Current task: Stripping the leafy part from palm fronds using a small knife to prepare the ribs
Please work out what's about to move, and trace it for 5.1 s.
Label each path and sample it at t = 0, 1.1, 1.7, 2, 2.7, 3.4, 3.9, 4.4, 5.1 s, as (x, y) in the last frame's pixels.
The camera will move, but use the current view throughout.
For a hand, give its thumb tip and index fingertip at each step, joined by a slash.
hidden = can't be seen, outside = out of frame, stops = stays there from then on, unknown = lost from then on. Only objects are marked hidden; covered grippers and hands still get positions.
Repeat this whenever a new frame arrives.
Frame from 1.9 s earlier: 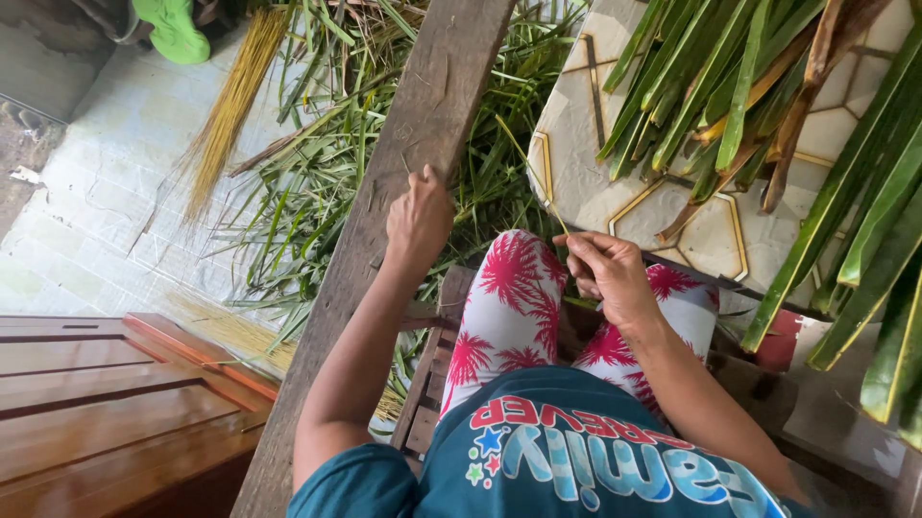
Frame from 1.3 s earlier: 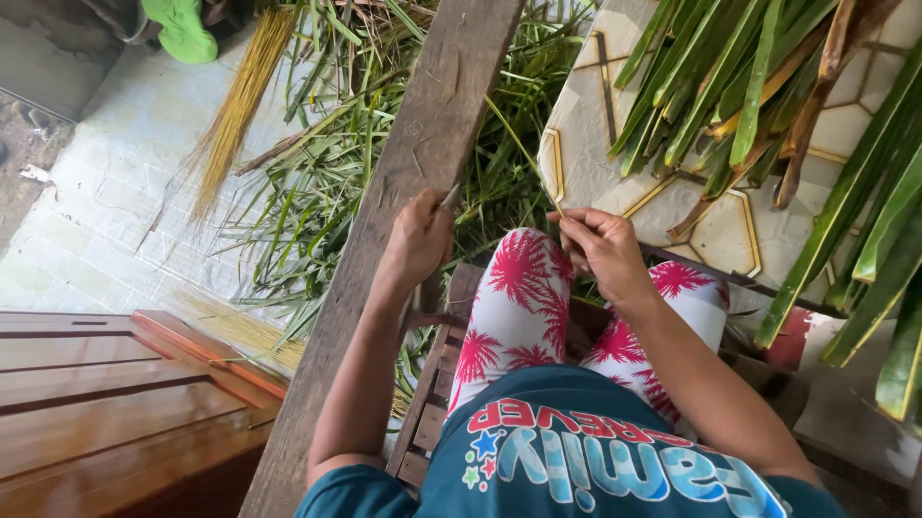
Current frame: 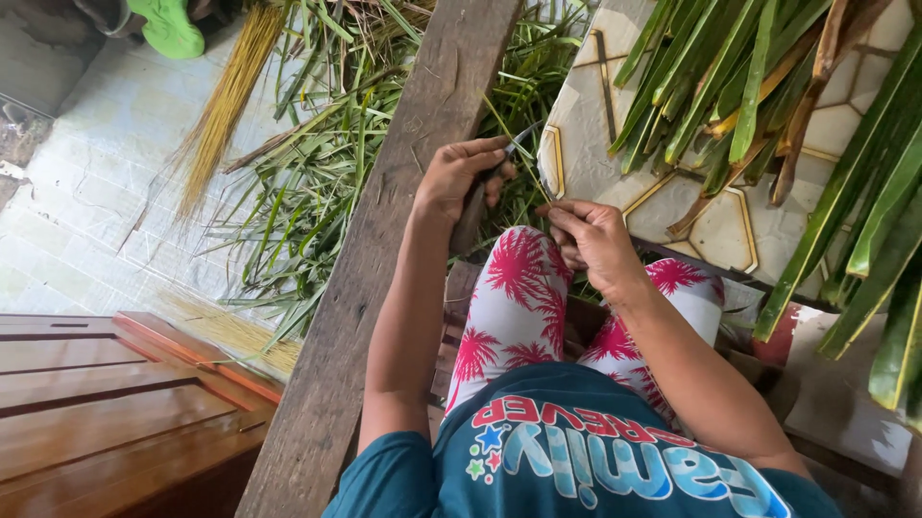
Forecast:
small knife: (487, 184) (481, 199) (509, 219) (507, 212) (428, 139) (423, 177) (502, 191) (339, 300) (210, 386)
thin palm rib: (519, 151) (517, 130) (512, 135) (520, 134) (517, 189) (534, 177) (522, 186) (271, 150) (179, 352)
left hand: (502, 153)/(507, 138) (496, 161)/(500, 140) (532, 196)/(541, 180) (531, 188)/(541, 174) (442, 104)/(451, 85) (464, 162)/(461, 152) (508, 192)/(530, 165) (242, 146)/(242, 145) (229, 375)/(202, 400)
right hand: (553, 209)/(542, 207) (557, 204)/(546, 204) (554, 205)/(544, 207) (561, 210)/(550, 213) (571, 259)/(556, 262) (577, 242)/(567, 236) (566, 241)/(557, 238) (566, 280)/(555, 262) (524, 302)/(511, 286)

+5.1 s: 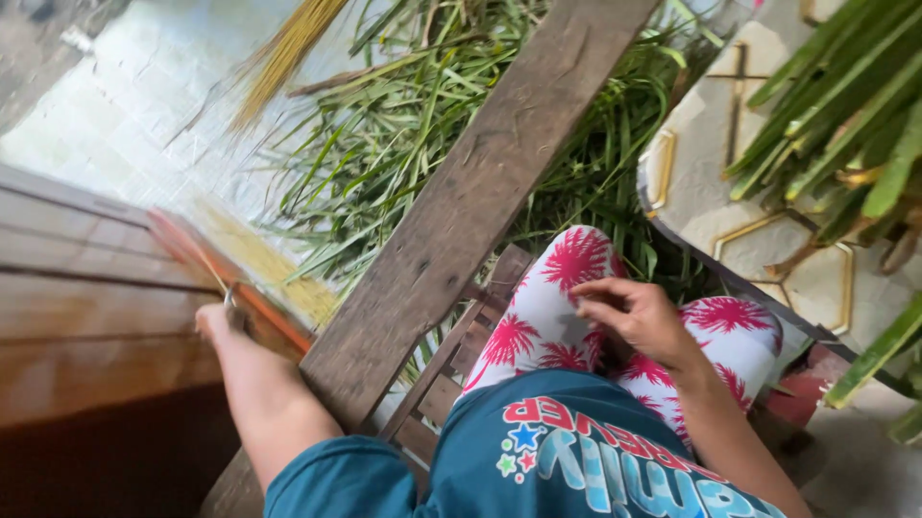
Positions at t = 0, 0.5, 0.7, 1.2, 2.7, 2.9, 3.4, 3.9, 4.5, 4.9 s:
small knife: (232, 307) (247, 288) (259, 260) (453, 132) (630, 188) (628, 192) (619, 191) (625, 185) (623, 191) (629, 183)
long green palm leaflet: (886, 345) (886, 345) (886, 345) (886, 345) (886, 345) (886, 345) (886, 345) outside outside outside
left hand: (253, 302)/(221, 319) (261, 239)/(231, 254) (270, 212)/(259, 222) (478, 99)/(486, 97) (646, 170)/(648, 173) (646, 173)/(650, 175) (636, 170)/(649, 172) (643, 167)/(652, 169) (647, 170)/(657, 174) (648, 164)/(660, 168)
right hand: (582, 309)/(573, 290) (550, 283)/(558, 242) (525, 318)/(526, 293) (620, 322)/(622, 314) outside (869, 357)/(897, 377) (862, 373)/(916, 358) (906, 383)/(918, 362) (900, 380)/(895, 351) (884, 362)/(872, 323)

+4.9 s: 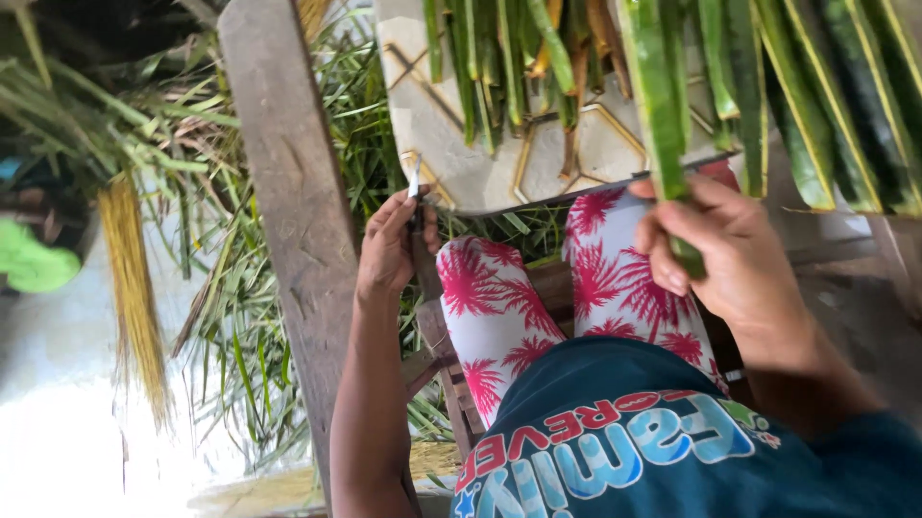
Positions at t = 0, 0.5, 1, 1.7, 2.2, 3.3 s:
small knife: (418, 223) (408, 260) (407, 257) (407, 257) (404, 260) (314, 260)
long green palm leaflet: (655, 94) (305, 117) (267, 130) (230, 138) (171, 196) (244, 252)
left hand: (414, 200)/(426, 190) (392, 223)/(400, 216) (391, 221)/(398, 209) (394, 224)/(401, 213) (393, 221)/(394, 207) (298, 224)/(305, 215)
right hand: (662, 215)/(630, 194) (436, 181)/(455, 189) (398, 178)/(414, 186) (409, 184)/(417, 184) (424, 218)/(421, 216) (571, 259)/(558, 248)

